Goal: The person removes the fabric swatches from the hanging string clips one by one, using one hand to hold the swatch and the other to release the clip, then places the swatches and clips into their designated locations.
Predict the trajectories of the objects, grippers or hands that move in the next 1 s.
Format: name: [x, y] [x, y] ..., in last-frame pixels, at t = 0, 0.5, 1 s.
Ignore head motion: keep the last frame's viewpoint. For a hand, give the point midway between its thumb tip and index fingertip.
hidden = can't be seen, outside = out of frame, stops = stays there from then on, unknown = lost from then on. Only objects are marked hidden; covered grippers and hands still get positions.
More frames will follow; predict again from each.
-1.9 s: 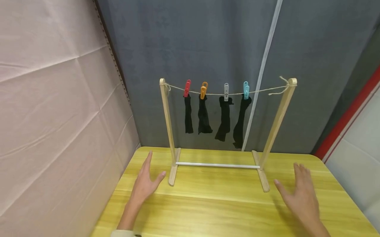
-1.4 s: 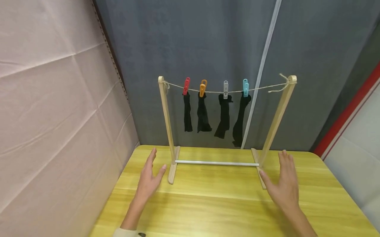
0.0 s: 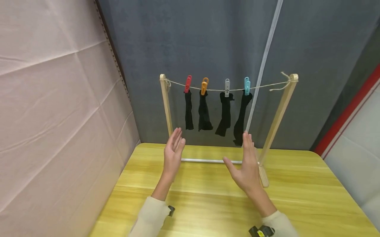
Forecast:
left hand: [180, 135] [187, 126] [189, 123]
right hand: [235, 147] [218, 132] [205, 108]

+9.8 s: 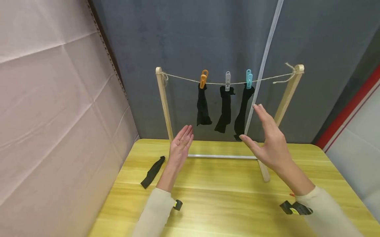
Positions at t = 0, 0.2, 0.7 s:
left hand: [187, 132] [193, 129] [198, 123]
right hand: [251, 123] [244, 114] [227, 95]

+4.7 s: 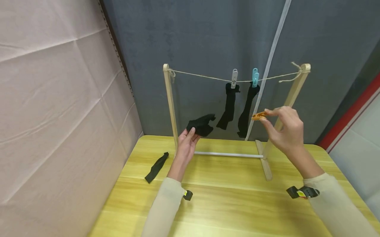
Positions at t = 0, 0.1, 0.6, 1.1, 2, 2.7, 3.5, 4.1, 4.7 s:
orange clothespin: [259, 116] [265, 121] [283, 150] [301, 166] [306, 178] [306, 183] hidden hidden [306, 186]
wide black fabric swatch: [201, 126] [197, 131] [190, 140] [173, 152] [154, 164] [152, 168] stops
left hand: [195, 127] [193, 130] [186, 140] [169, 150] [146, 166] [142, 177] [134, 164] [151, 156] [171, 150]
right hand: [265, 115] [270, 121] [285, 150] [300, 166] [304, 178] [301, 183] [303, 177] [297, 161] [279, 148]

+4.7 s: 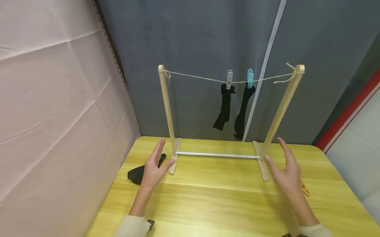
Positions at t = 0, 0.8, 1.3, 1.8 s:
left hand: [167, 151] [209, 135] [218, 127] [223, 131]
right hand: [275, 149] [243, 132] [239, 125] [235, 89]

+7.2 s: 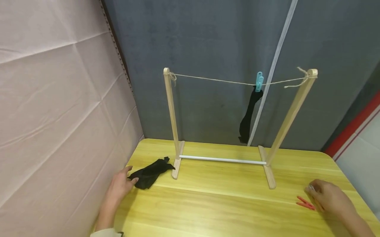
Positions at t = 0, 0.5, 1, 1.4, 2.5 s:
left hand: [133, 174] [157, 166] [192, 166] [207, 161] [243, 142]
right hand: [309, 188] [312, 186] [302, 168] [291, 154] [279, 116]

